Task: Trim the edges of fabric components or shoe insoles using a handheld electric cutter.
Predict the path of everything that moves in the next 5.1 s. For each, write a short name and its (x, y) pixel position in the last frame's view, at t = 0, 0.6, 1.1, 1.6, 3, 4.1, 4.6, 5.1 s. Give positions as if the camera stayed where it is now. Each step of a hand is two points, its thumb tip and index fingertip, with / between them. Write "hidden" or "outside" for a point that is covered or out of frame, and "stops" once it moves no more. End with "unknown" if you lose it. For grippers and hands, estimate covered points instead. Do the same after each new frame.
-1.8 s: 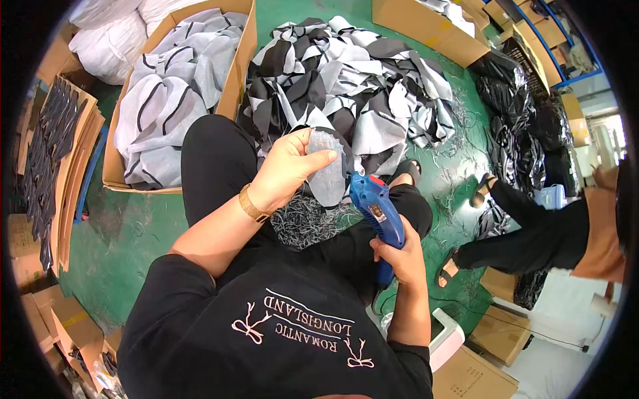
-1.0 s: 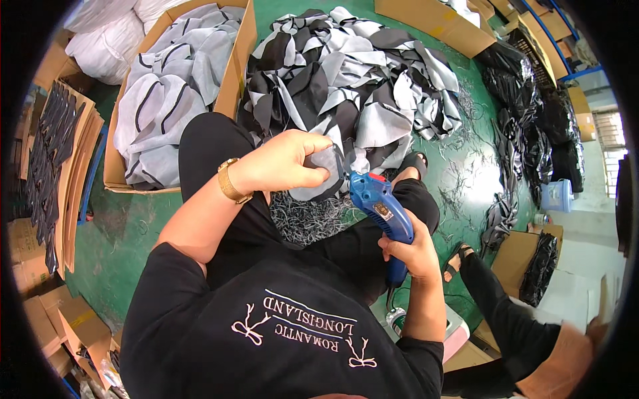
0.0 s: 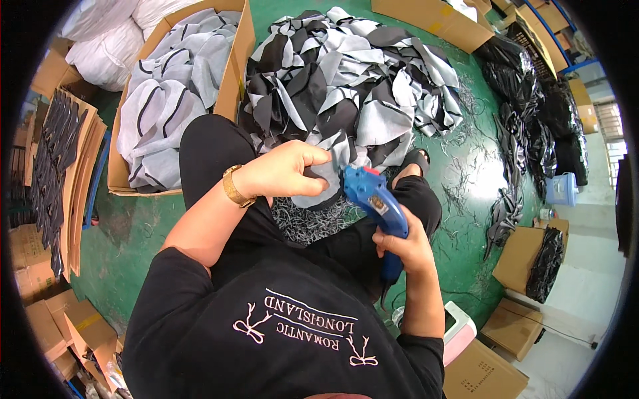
blue electric cutter: (379, 204) (390, 165) (409, 190) (391, 209) (371, 148) (390, 217) (365, 169) (380, 215)
grey fabric piece with black trim: (324, 178) (370, 199) (329, 137) (325, 146) (339, 177) (335, 166) (339, 194) (325, 182)
left hand: (323, 188)/(317, 181) (355, 153)/(369, 163) (337, 137)/(342, 130) (347, 156)/(347, 140) (358, 196)/(367, 171) (333, 167)/(341, 149) (341, 172)/(351, 166) (323, 158)/(331, 158)
right hand: (375, 239)/(377, 213) (377, 210)/(387, 178) (396, 224)/(402, 202) (382, 245)/(384, 224) (365, 189)/(378, 168) (384, 252)/(380, 231) (356, 206)/(370, 186) (378, 247)/(380, 225)

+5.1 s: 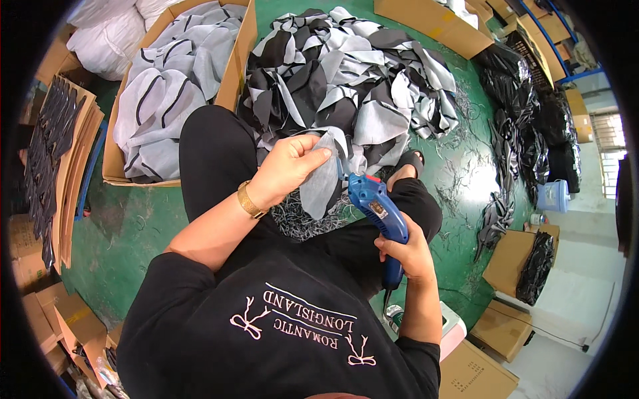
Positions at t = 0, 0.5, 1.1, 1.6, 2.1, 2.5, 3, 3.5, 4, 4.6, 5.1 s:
blue electric cutter: (380, 210) (380, 211) (379, 208) (377, 205) (433, 168) (426, 154) (439, 172) (435, 166) (384, 149) (398, 146) (409, 152)
grey fabric piece with black trim: (324, 178) (325, 179) (317, 192) (315, 194) (259, 88) (188, 71) stops
grey fabric piece with black trim: hidden hidden hidden hidden hidden hidden (338, 127) (348, 113) (355, 168) (354, 172) (339, 160)
left hand: (328, 152)/(336, 153) (332, 149)/(336, 161) (333, 161)/(331, 172) (334, 173)/(325, 179) (198, 70)/(197, 80) (263, 68)/(268, 60) (357, 114)/(354, 117) (327, 93)/(334, 94) (352, 132)/(374, 140) (337, 162)/(353, 163) (341, 159)/(347, 164)
right hand: (377, 242)/(380, 221) (375, 242)/(377, 222) (375, 243)/(375, 218) (378, 242)/(366, 225) (426, 195)/(418, 178) (422, 179)/(411, 165) (437, 189)/(422, 181) (432, 185)/(419, 178) (369, 180)/(374, 156) (386, 164)/(389, 160) (396, 172)/(399, 166)

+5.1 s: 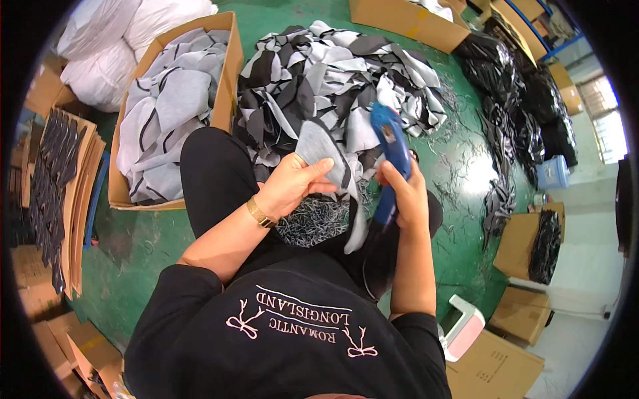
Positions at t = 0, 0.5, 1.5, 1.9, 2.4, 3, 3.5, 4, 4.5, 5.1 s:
blue electric cutter: (393, 145) (366, 203) (368, 204) (378, 187) (363, 163) (372, 214) (372, 211) (373, 152) (384, 164) (370, 205)
grey fabric piece with black trim: (327, 162) (306, 143) (303, 142) (315, 158) (319, 159) (307, 146) (310, 152) (330, 175) (317, 174) (320, 179)
left hand: (329, 160)/(337, 165) (314, 145)/(320, 146) (314, 153)/(321, 154) (318, 170)/(325, 166) (328, 164)/(330, 151) (323, 157)/(323, 148) (324, 168)/(325, 158) (339, 193)/(344, 163) (325, 149)/(333, 139) (331, 161)/(338, 141)
right hand: (383, 165)/(386, 160) (360, 234)/(367, 216) (362, 236)/(367, 214) (369, 218)/(372, 200) (355, 192)/(363, 178) (367, 246)/(370, 221) (369, 244)/(372, 219) (362, 185)/(372, 168) (381, 197)/(373, 181) (368, 240)/(359, 225)

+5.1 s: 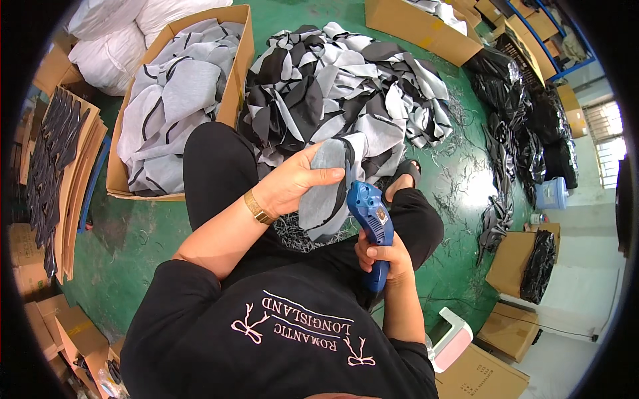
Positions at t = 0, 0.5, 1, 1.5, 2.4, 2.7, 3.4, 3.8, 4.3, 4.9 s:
blue electric cutter: (374, 217) (396, 202) (377, 215) (379, 213) (362, 164) (377, 177) (381, 214) (389, 214) (376, 155) (392, 210)
grey fabric piece with black trim: (327, 188) (329, 169) (328, 165) (324, 163) (337, 209) (339, 180) (317, 156) (309, 154) (339, 172) (326, 163)
left hand: (342, 171)/(349, 151) (332, 151)/(343, 145) (334, 158)/(339, 152) (333, 171)/(336, 163) (339, 180)/(344, 181) (331, 146)/(350, 149) (343, 161)/(347, 155) (342, 174)/(347, 164) (350, 190)/(356, 171) (338, 156)/(341, 152)
right hand: (370, 252)/(362, 236) (383, 233)/(385, 216) (368, 244)/(376, 227) (373, 244)/(378, 225) (352, 205)/(364, 184) (365, 218)/(374, 192) (371, 246)/(377, 227) (382, 245)/(388, 225) (365, 191)/(380, 173) (383, 240)/(391, 219)

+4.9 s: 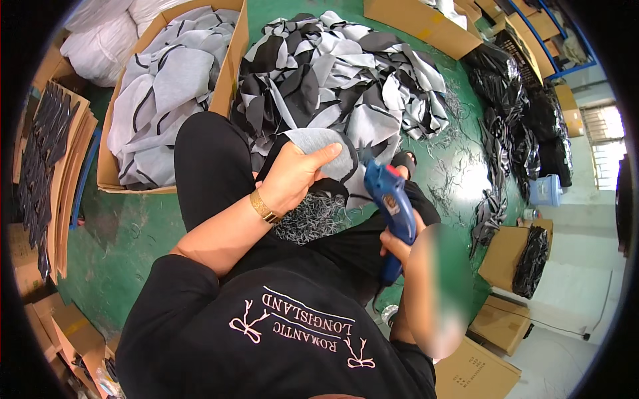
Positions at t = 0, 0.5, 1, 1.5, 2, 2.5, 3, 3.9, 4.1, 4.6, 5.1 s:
blue electric cutter: (391, 203) (386, 214) (386, 153) (387, 177) (383, 228) (382, 209) (367, 157) (377, 208) (379, 209) (381, 205) (413, 163)
grey fabric piece with black trim: (324, 155) (314, 149) (337, 158) (335, 176) (336, 152) (341, 155) (338, 193) (327, 179) (325, 185) (318, 193) (274, 98)
left hand: (338, 148)/(340, 143) (342, 160)/(343, 145) (351, 193)/(357, 172) (340, 164)/(346, 152) (341, 167)/(347, 152) (345, 179)/(354, 159) (345, 171)/(354, 171) (333, 157)/(338, 148) (333, 164)/(335, 158) (330, 180)/(333, 174) (215, 82)/(216, 71)
right hand: (382, 235)/(390, 213) (378, 243)/(388, 223) (372, 187)/(383, 172) (379, 208)/(378, 193) (383, 259)/(373, 245) (380, 243)/(371, 228) (354, 192)/(368, 174) (373, 243)/(374, 224) (376, 244)/(376, 225) (379, 239)/(379, 219) (405, 193)/(400, 177)

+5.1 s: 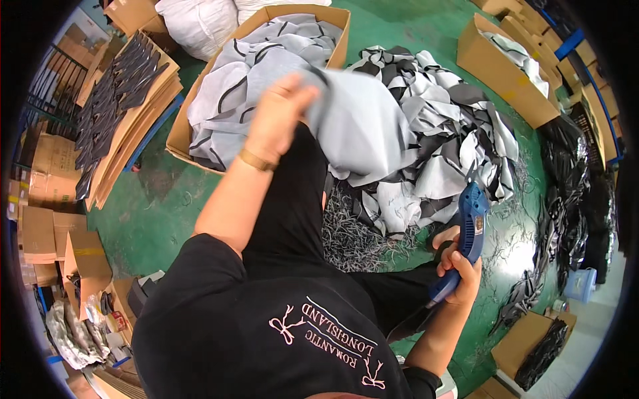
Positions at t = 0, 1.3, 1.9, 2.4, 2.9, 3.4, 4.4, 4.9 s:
blue electric cutter: (471, 227) (483, 222) (450, 209) (485, 230) (474, 214) (490, 220) (419, 205) (430, 245)
grey fabric piece with black trim: (359, 125) (259, 75) stops
grey fabric piece with black trim: (396, 204) (397, 209) (422, 245) (428, 240) (414, 222) (400, 269) (384, 202) (382, 185)
left hand: (310, 94)/(313, 83) (382, 205)/(383, 197) (439, 224)/(439, 216) (396, 238)/(398, 238) (386, 216)/(399, 205) (343, 258)/(370, 255) (389, 198)/(400, 207) (392, 186)/(395, 182)
right hand: (455, 255)/(455, 237) (478, 239)/(465, 231) (429, 235)/(443, 223) (468, 242)/(469, 228) (450, 235)/(462, 216) (471, 260)/(466, 231) (396, 232)/(415, 222) (411, 271)/(423, 255)

